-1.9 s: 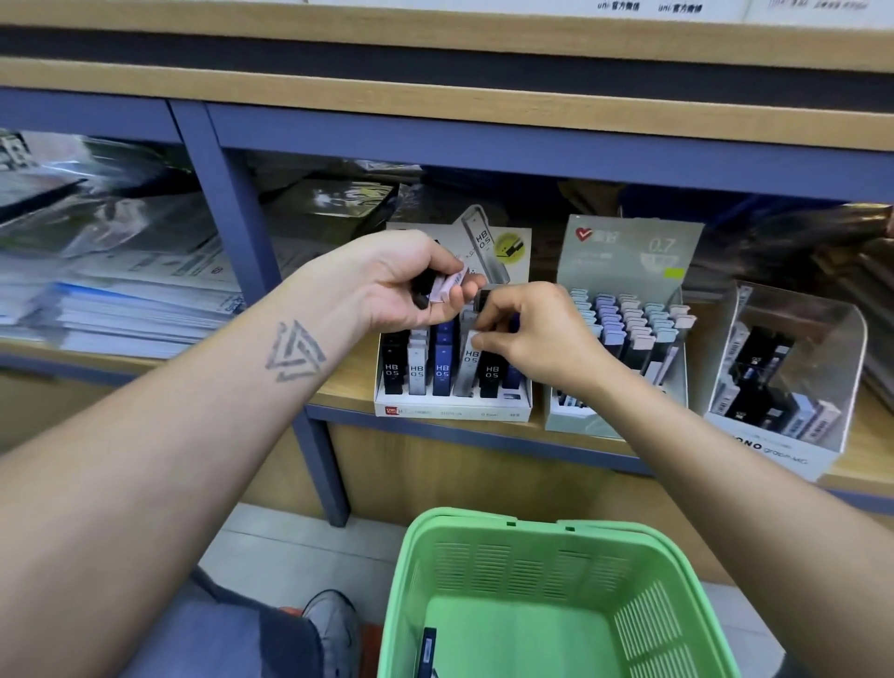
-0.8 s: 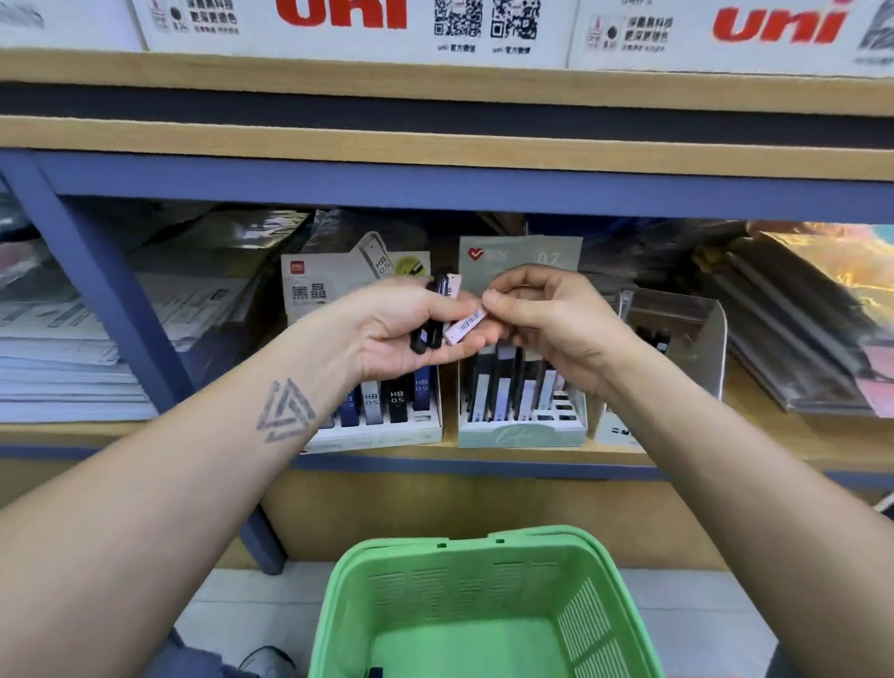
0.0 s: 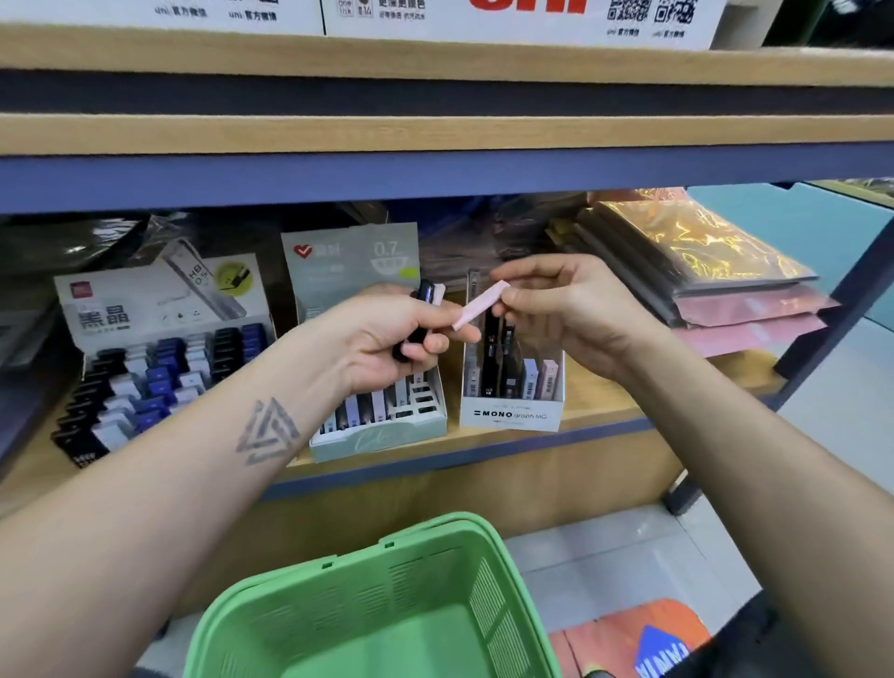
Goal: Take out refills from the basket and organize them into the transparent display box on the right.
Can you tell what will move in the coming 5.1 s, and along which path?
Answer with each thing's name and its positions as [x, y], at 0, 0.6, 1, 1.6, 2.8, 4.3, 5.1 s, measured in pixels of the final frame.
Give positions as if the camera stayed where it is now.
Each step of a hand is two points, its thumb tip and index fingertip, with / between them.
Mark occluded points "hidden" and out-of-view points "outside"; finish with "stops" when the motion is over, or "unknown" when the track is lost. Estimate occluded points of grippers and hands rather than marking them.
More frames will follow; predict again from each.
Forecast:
pink refill case: [481, 303] [511, 328] [517, 369] [558, 378] [551, 381] stops
pink refill case: [437, 296] [466, 301] [484, 321] [481, 357] [496, 366] [552, 385] hidden
black refill case: [426, 296] [455, 301] [477, 316] [472, 358] [473, 389] [472, 363] [476, 374]
black refill case: [408, 344] [438, 347] [463, 323] [459, 366] [457, 391] [446, 395] [451, 396]
left hand: [462, 321]/[468, 323] [489, 332]/[494, 326] [514, 345]/[505, 349] [505, 343]/[517, 358] [487, 381]/[518, 376] [494, 381]/[503, 382] [484, 402]/[520, 393]
right hand: [509, 304]/[497, 283] [530, 344]/[526, 340] [519, 351]/[510, 332] [562, 366]/[558, 360] [512, 352]/[505, 336] [556, 381]/[542, 376] [494, 365]/[483, 346]

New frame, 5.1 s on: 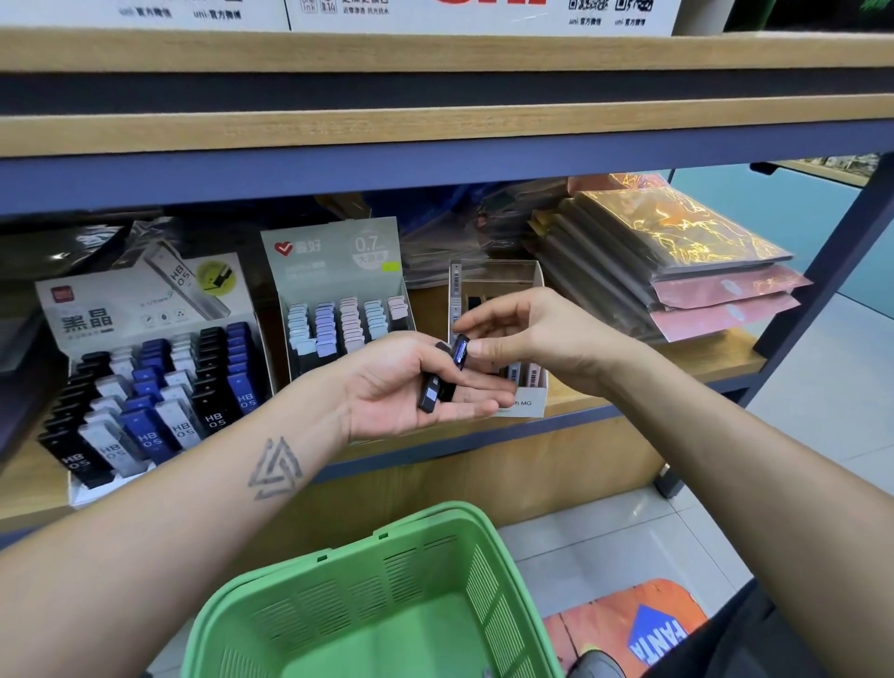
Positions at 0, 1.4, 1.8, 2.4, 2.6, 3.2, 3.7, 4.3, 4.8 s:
black refill case: [455, 362] [497, 307] [483, 311] [473, 280] [471, 278] hidden hidden [472, 277] [472, 277]
black refill case: [432, 384] [423, 318] [418, 316] [408, 293] [412, 294] [418, 313] [430, 300] [503, 286] [497, 315]
left hand: [463, 388]/[499, 379] [433, 306]/[432, 303] [430, 303]/[425, 298] [421, 281]/[423, 282] [423, 283]/[429, 285] [420, 315]/[428, 300] [402, 309]/[398, 292] [441, 325]/[464, 306] [443, 375]/[461, 355]
right hand: [472, 353]/[462, 334] [503, 289]/[504, 275] [486, 297]/[487, 284] [479, 263]/[473, 255] [480, 264]/[471, 258] [435, 286]/[430, 278] [459, 319]/[454, 295] [507, 275]/[502, 252] [501, 305]/[500, 290]

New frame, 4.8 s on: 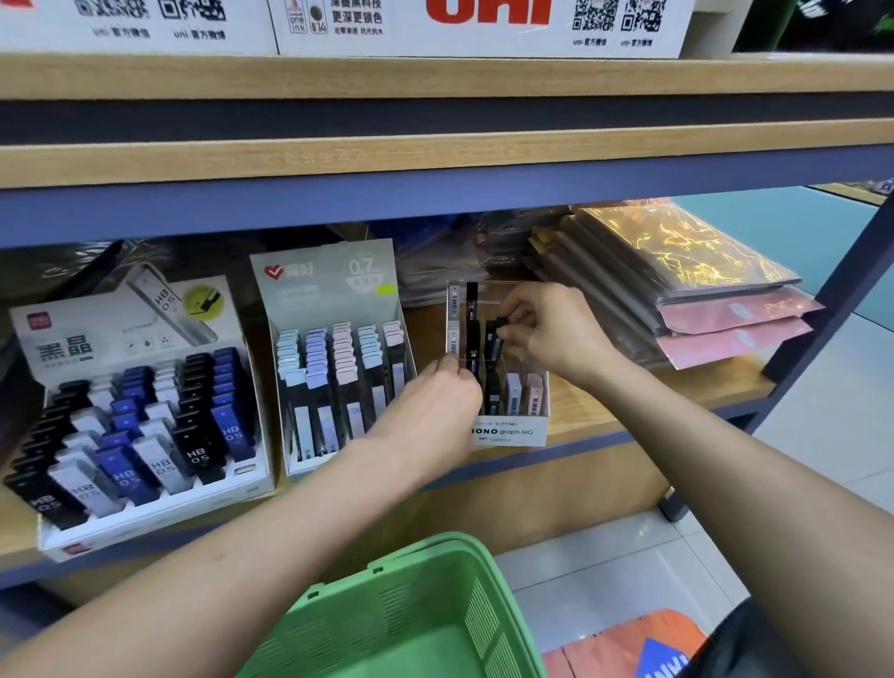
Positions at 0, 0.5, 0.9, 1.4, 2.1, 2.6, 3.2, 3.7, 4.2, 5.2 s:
left hand: [440, 407]/[459, 383] [439, 403]/[457, 401] [389, 480]/[404, 472] outside outside outside outside outside outside outside
right hand: [501, 330]/[500, 314] [513, 333]/[501, 320] [441, 461]/[430, 469] outside outside outside outside outside outside outside

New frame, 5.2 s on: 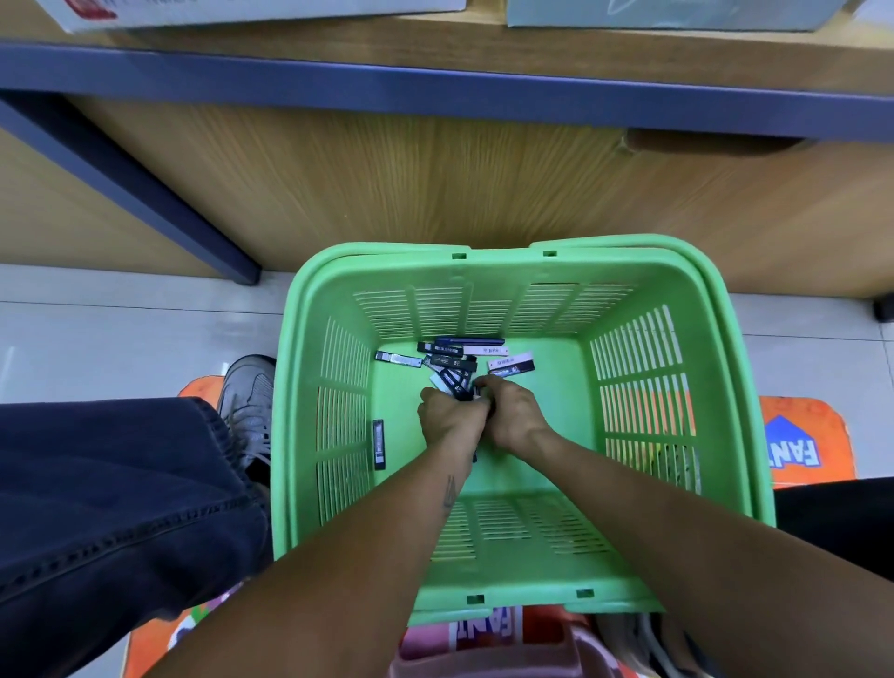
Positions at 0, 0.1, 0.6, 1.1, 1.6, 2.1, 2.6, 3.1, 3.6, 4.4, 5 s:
bunch of refill cases: [462, 393] [461, 394] [456, 400] [443, 390] [454, 425] [449, 403] [443, 409] [430, 389] [427, 389] [436, 387] [459, 408]
blue HB refill case: [469, 341] [469, 341] [469, 341] [469, 341] [469, 341] [469, 341] [469, 341] [469, 341] [464, 348] [468, 371] [503, 349]
left hand: [489, 398]/[452, 399] [492, 396]/[458, 399] [456, 395]/[452, 398] [444, 396]/[452, 393] [462, 425]/[465, 406] [458, 385]/[459, 390] [458, 386]/[469, 390] [447, 382]/[441, 388] [446, 384]/[440, 384] [466, 355]/[457, 371] [500, 391]/[499, 403]
right hand: [481, 417]/[476, 387] [487, 417]/[475, 398] [485, 441]/[466, 402] [517, 374]/[497, 353] [509, 382]/[514, 368] [489, 400]/[488, 397] [483, 415]/[473, 390] [473, 373]/[452, 351] [484, 368]/[480, 351] [460, 384]/[462, 379] [498, 362]/[477, 347]

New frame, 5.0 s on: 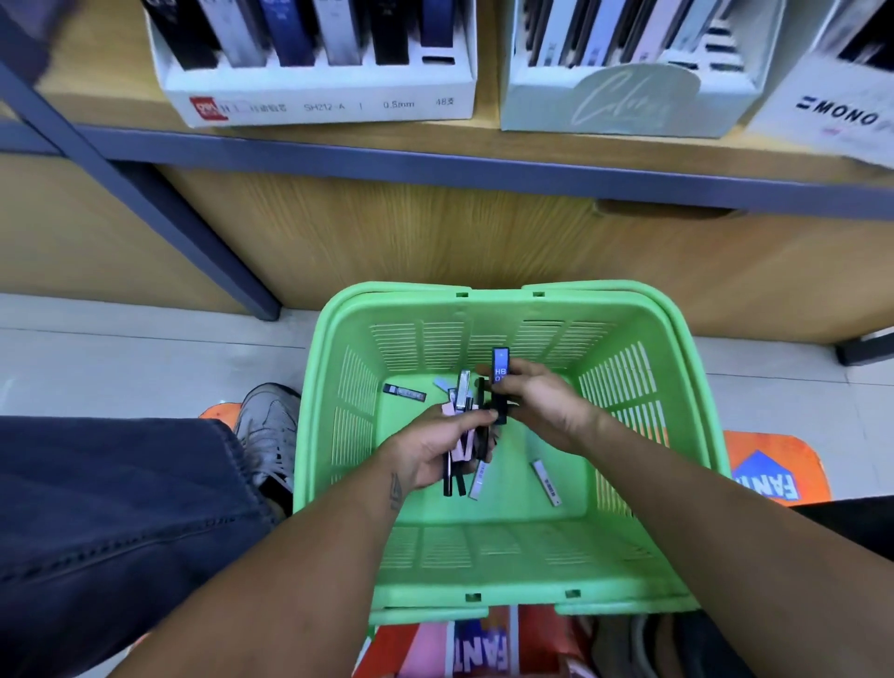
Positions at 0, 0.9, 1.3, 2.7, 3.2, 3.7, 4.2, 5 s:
bunch of refill cases: [460, 431] [458, 359] [430, 147] outside outside outside outside outside
blue HB refill case: [500, 380] [520, 363] [586, 194] outside outside hidden hidden hidden
left hand: [497, 417]/[496, 430] [493, 378]/[496, 369] [502, 192]/[525, 181] outside outside outside outside outside
right hand: [495, 391]/[477, 378] [513, 363]/[499, 316] [577, 130]/[562, 67] outside unknown

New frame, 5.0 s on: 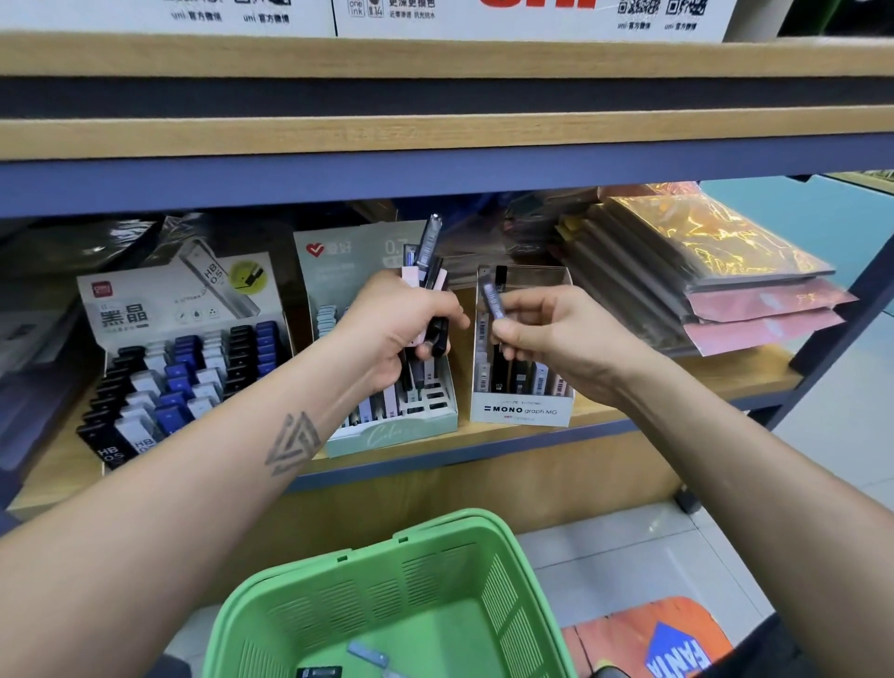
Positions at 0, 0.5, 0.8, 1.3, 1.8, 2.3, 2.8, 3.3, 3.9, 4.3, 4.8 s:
bunch of refill cases: [425, 288] [438, 294] [430, 292] [438, 281] [443, 290] [446, 292] [420, 291] [404, 293] [423, 288] [434, 283] [430, 281]
black refill case: [494, 305] [526, 281] [532, 262] [532, 266] [517, 277] [519, 302] stops
black refill case: hidden hidden [450, 321] [458, 310] [459, 323] [463, 329] [445, 322] [457, 308] [482, 288] [489, 272] [535, 290]
left hand: [463, 319]/[451, 303] [481, 324]/[466, 311] [468, 306]/[462, 303] [474, 296]/[470, 292] [476, 309]/[474, 303] [485, 316]/[490, 310] [465, 303]/[458, 302] [443, 294]/[442, 301] [457, 312]/[453, 299] [472, 306]/[463, 296] [473, 287]/[464, 290]
right hand: [495, 327]/[482, 316] [546, 287]/[542, 269] [541, 247]/[543, 227] [541, 261]/[533, 244] [537, 271]/[524, 267] [505, 266]/[494, 256] [457, 332]/[463, 303] [484, 319]/[476, 302] [505, 298]/[499, 270] [509, 269]/[500, 249] [553, 272]/[554, 260]

